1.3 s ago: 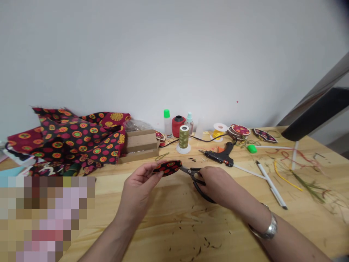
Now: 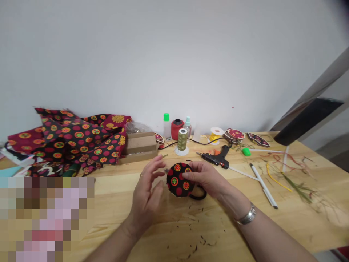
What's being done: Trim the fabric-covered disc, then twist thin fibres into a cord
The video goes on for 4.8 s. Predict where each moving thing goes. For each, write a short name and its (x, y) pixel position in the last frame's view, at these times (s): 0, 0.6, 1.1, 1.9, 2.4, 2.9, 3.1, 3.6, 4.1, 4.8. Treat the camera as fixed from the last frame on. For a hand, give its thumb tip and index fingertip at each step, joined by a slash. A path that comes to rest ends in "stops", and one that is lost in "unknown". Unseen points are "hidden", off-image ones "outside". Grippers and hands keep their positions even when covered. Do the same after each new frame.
black patterned fabric-covered disc: (181, 180) (180, 190) (181, 191) (180, 194) (178, 188) (176, 183) (177, 184) (174, 183) (172, 184) (171, 191)
left hand: (163, 180)/(164, 162) (177, 182)/(179, 182) (178, 183)/(181, 184) (175, 182)/(177, 187) (172, 177)/(173, 175) (172, 174)/(172, 172) (174, 176)/(173, 174) (173, 176)/(172, 172) (173, 176)/(174, 172) (176, 180)/(176, 178)
right hand: (183, 175)/(179, 172) (180, 178)/(180, 180) (180, 173)/(183, 184) (179, 177)/(182, 183) (179, 179)/(182, 183) (181, 170)/(182, 178) (180, 176)/(182, 178) (178, 178)/(181, 180) (178, 177)/(181, 181) (176, 188)/(179, 188)

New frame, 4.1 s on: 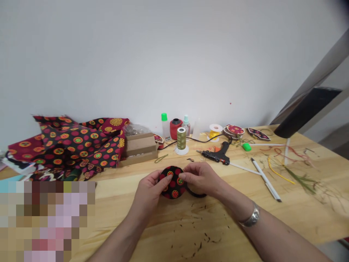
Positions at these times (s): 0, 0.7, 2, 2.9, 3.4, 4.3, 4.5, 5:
black patterned fabric-covered disc: (173, 183) (172, 190) (173, 178) (163, 167) (160, 164) (163, 166) stops
large black scissors: (191, 183) (191, 183) (191, 183) (191, 183) (186, 179) (190, 173) stops
left hand: (173, 175)/(174, 171) (177, 179)/(177, 177) (170, 172)/(172, 170) (163, 172)/(162, 167) (161, 170)/(159, 165) (163, 170)/(163, 164) stops
right hand: (179, 176)/(182, 180) (177, 187)/(180, 186) (179, 176)/(182, 179) (198, 159)/(196, 164) (203, 183)/(195, 181) (183, 185)/(192, 178) (182, 186)/(192, 178) (181, 187)/(194, 180)

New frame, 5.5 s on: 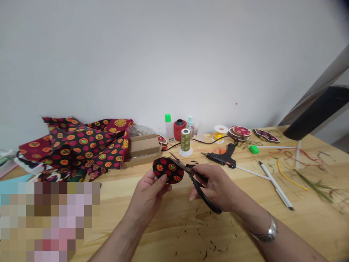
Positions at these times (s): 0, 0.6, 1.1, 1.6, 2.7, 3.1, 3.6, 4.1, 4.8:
black patterned fabric-covered disc: (168, 170) (168, 171) (169, 171) (169, 171) (170, 171) (180, 184) (184, 191) (185, 179) (184, 186)
large black scissors: (196, 180) (196, 181) (204, 171) (199, 179) (198, 177) (204, 161) (200, 170) (205, 161) (200, 166)
left hand: (169, 175)/(169, 166) (168, 175)/(169, 169) (168, 175)/(169, 168) (170, 175)/(170, 168) (170, 175)/(170, 167) (178, 186)/(180, 175) (182, 191)/(185, 184) (177, 181)/(176, 178) (177, 181)/(178, 174)
right hand: (187, 193)/(200, 186) (186, 195)/(200, 187) (193, 177)/(199, 178) (189, 192)/(197, 181) (191, 182)/(205, 183) (190, 175)/(196, 169) (190, 182)/(195, 177) (191, 171)/(199, 167) (189, 179)/(195, 174)

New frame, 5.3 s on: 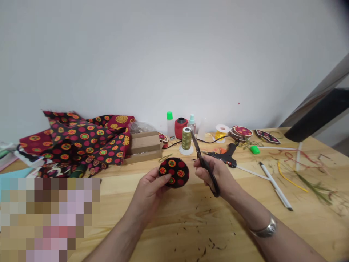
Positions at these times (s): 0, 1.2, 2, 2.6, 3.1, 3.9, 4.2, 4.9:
black patterned fabric-covered disc: (174, 172) (168, 171) (167, 171) (165, 171) (165, 171) (165, 171) (175, 177) (180, 195)
large black scissors: (203, 162) (194, 180) (195, 182) (194, 182) (195, 181) (198, 177) (203, 167) (194, 179)
left hand: (172, 174)/(173, 165) (166, 172)/(168, 164) (165, 172)/(168, 165) (163, 172)/(166, 165) (163, 171)/(166, 165) (163, 172)/(165, 167) (173, 178)/(175, 169) (183, 186)/(183, 184)
right hand: (191, 171)/(196, 168) (185, 195)/(201, 184) (185, 196)/(201, 189) (187, 193)/(198, 188) (187, 193)/(197, 186) (188, 184)/(203, 184) (188, 180)/(195, 174) (190, 187)/(191, 185)

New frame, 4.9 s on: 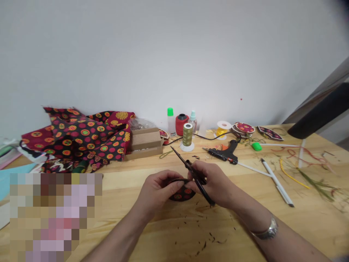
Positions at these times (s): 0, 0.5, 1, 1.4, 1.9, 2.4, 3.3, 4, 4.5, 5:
black patterned fabric-covered disc: (181, 190) (179, 187) (180, 185) (182, 189) (180, 186) (180, 177) (172, 177) (171, 177) (171, 176) (174, 174)
large black scissors: (194, 175) (199, 167) (199, 167) (198, 169) (198, 169) (203, 163) (199, 179) (200, 180) (199, 179) (205, 161)
left hand: (184, 181)/(183, 180) (178, 175)/(177, 174) (176, 174)/(174, 173) (181, 180)/(182, 176) (178, 176)/(180, 173) (178, 173)/(180, 167) (171, 172)/(172, 166) (171, 172)/(173, 165) (171, 173)/(172, 167) (171, 168)/(173, 162)
right hand: (190, 183)/(192, 181) (186, 180)/(192, 176) (190, 178)/(194, 174) (191, 180)/(194, 177) (188, 181)/(193, 177) (188, 175)/(194, 169) (189, 199)/(202, 182) (191, 196)/(207, 186) (192, 193)/(208, 186) (188, 173)/(198, 169)

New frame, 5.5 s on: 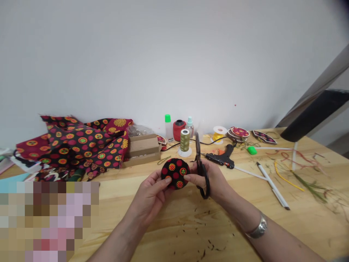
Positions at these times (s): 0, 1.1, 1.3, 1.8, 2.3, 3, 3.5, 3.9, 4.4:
black patterned fabric-covered disc: (176, 174) (170, 183) (170, 184) (170, 185) (170, 185) (169, 185) (174, 180) (178, 177) (179, 184)
large black scissors: (201, 167) (199, 177) (197, 183) (196, 185) (196, 185) (196, 185) (199, 169) (200, 167) (198, 171)
left hand: (172, 178)/(171, 170) (169, 177)/(170, 171) (169, 179)/(170, 172) (169, 181)/(171, 174) (170, 181)/(172, 175) (171, 182)/(172, 177) (169, 177)/(171, 169) (174, 180)/(172, 170) (173, 179)/(174, 176)
right hand: (184, 177)/(194, 172) (188, 191)/(194, 180) (188, 201)/(199, 187) (188, 206)/(200, 189) (189, 202)/(202, 192) (190, 201)/(206, 191) (184, 181)/(192, 175) (185, 177)/(194, 172) (185, 182)/(192, 176)

